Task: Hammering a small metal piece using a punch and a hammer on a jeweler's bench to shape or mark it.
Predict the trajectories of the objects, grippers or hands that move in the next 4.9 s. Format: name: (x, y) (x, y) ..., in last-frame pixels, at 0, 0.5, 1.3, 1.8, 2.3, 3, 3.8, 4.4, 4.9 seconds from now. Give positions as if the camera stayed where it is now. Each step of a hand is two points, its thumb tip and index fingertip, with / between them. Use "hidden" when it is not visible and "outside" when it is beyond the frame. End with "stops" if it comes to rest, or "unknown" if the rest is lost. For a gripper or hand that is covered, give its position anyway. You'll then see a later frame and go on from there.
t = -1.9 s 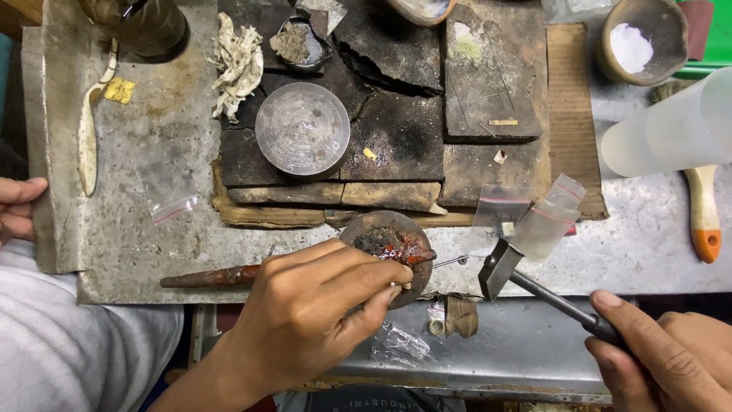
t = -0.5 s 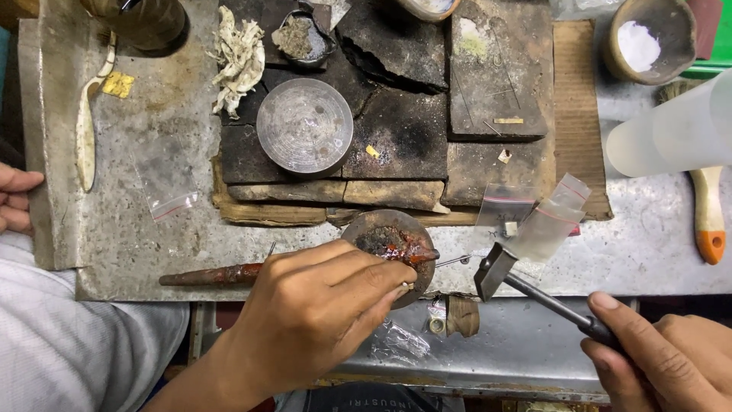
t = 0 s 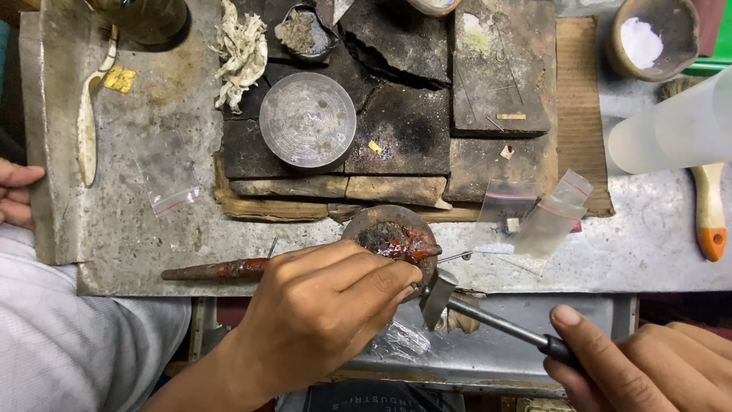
small steel hammer with black grip: (498, 323) (498, 347) (505, 321) (505, 316) (504, 315) (504, 317) (500, 328) (533, 376) (500, 336)
right hand: (558, 352)/(566, 304) (560, 369)/(563, 317) (566, 354)/(566, 301) (566, 349)/(567, 297) (564, 348)/(565, 297) (561, 348)/(564, 300) (558, 358)/(564, 309) (570, 369)/(570, 321) (551, 359)/(550, 307)

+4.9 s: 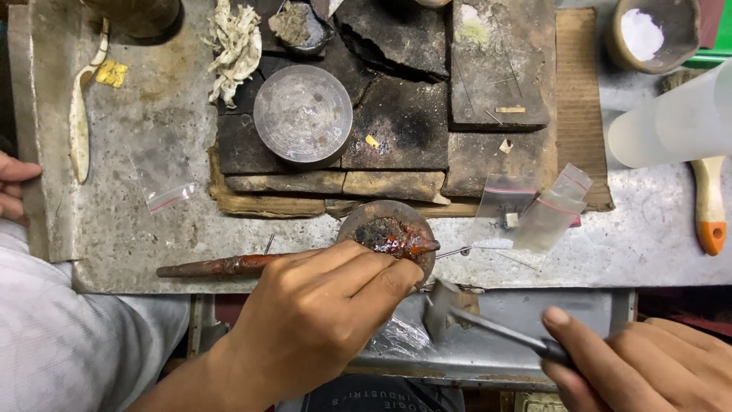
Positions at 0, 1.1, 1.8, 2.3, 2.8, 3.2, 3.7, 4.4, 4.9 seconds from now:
small steel hammer with black grip: (500, 331) (540, 321) (540, 309) (541, 306) (543, 300) (541, 302) (538, 304) (519, 315) (484, 313)
right hand: (551, 353)/(551, 301) (596, 352)/(595, 303) (592, 344)/(595, 296) (593, 339)/(597, 294) (593, 333)/(597, 289) (590, 336)/(594, 292) (587, 337)/(592, 292) (572, 347)/(580, 299) (538, 344)/(541, 295)

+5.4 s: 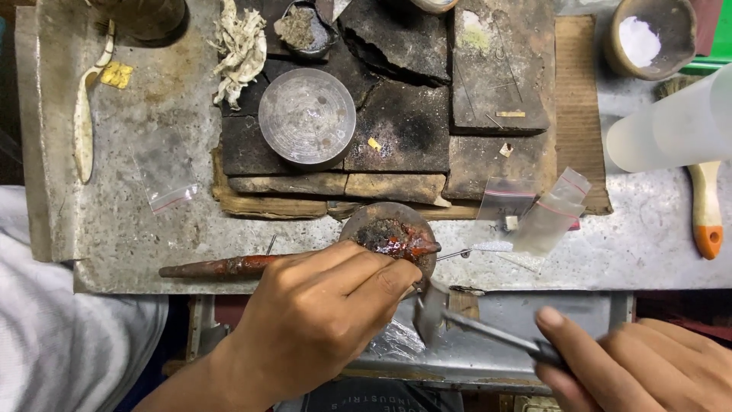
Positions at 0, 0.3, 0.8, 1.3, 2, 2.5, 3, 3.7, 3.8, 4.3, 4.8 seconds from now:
small steel hammer with black grip: (489, 331) (494, 334) (514, 324) (514, 319) (507, 322) (489, 331) (521, 337) (535, 318) (535, 318) (529, 316) (515, 325)
right hand: (544, 352)/(548, 302) (541, 352)/(544, 300) (572, 356)/(576, 305) (572, 351)/(576, 302) (563, 352)/(568, 303) (542, 355)/(546, 308) (577, 364)/(582, 311) (586, 351)/(589, 303) (587, 350)/(588, 304) (582, 352)/(583, 302) (570, 356)/(574, 308)

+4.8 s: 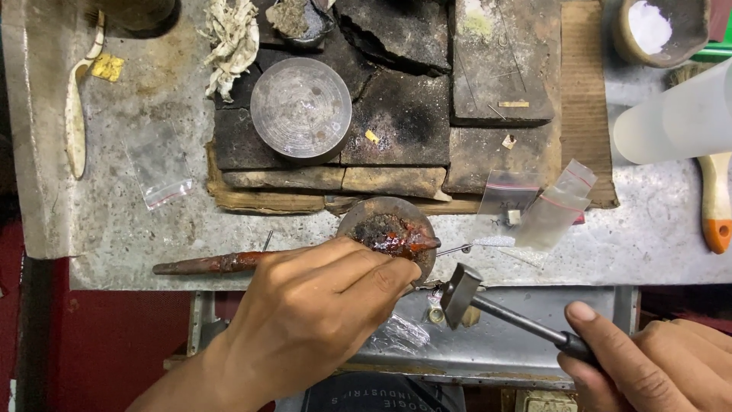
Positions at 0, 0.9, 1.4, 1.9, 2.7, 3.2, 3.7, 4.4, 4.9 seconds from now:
small steel hammer with black grip: (517, 322) (488, 320) (526, 341) (533, 323) (527, 320) (534, 310) (533, 311) (529, 312) (526, 312)
right hand: (573, 353)/(578, 305) (557, 364)/(555, 309) (595, 358)/(589, 308) (588, 357)/(594, 305) (584, 357)/(588, 305) (588, 346)/(591, 296) (589, 346)/(590, 297) (585, 346)/(587, 300) (582, 347)/(586, 300)

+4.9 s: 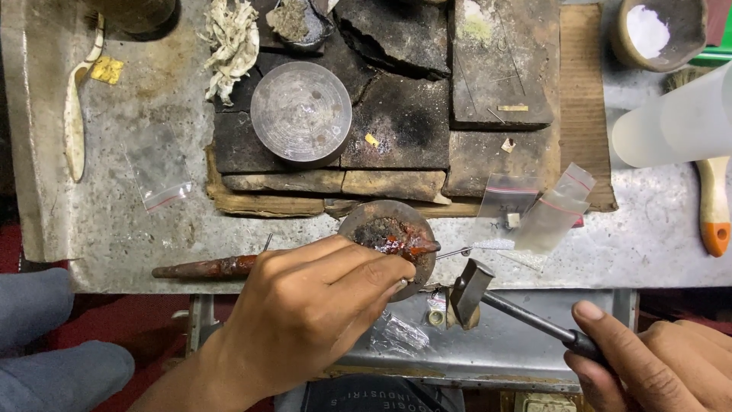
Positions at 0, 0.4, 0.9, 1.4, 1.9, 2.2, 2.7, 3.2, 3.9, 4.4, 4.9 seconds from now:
small steel hammer with black grip: (525, 316) (523, 316) (523, 317) (519, 316) (493, 324) (491, 323) (494, 321) (483, 328) (482, 326) (536, 342) (520, 329)
right hand: (581, 351)/(585, 304) (579, 351)/(583, 303) (580, 353)/(582, 302) (574, 353)/(578, 301) (554, 355)/(558, 305) (549, 360)/(551, 301) (551, 352)/(558, 305) (545, 360)/(549, 305) (547, 367)/(545, 307) (594, 374)/(601, 307) (582, 365)/(587, 308)

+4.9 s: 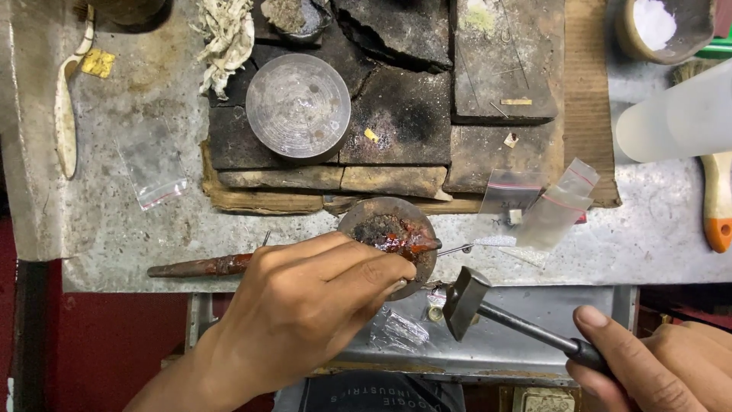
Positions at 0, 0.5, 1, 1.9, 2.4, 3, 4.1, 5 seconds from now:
small steel hammer with black grip: (522, 327) (514, 328) (503, 338) (511, 328) (509, 327) (524, 371) (518, 335) (512, 327)
left hand: (390, 274)/(406, 273) (392, 276)/(405, 271) (382, 269)/(407, 275) (393, 278)/(404, 276) (392, 277)/(405, 275) (377, 263)/(408, 278) (387, 283)/(402, 279) (388, 280)/(403, 275)
right hand: (583, 363)/(589, 306) (577, 367)/(580, 308) (561, 370)/(572, 312) (570, 366)/(577, 308) (566, 364)/(575, 308) (575, 375)/(575, 324) (575, 372)/(582, 311) (573, 366)/(578, 311)

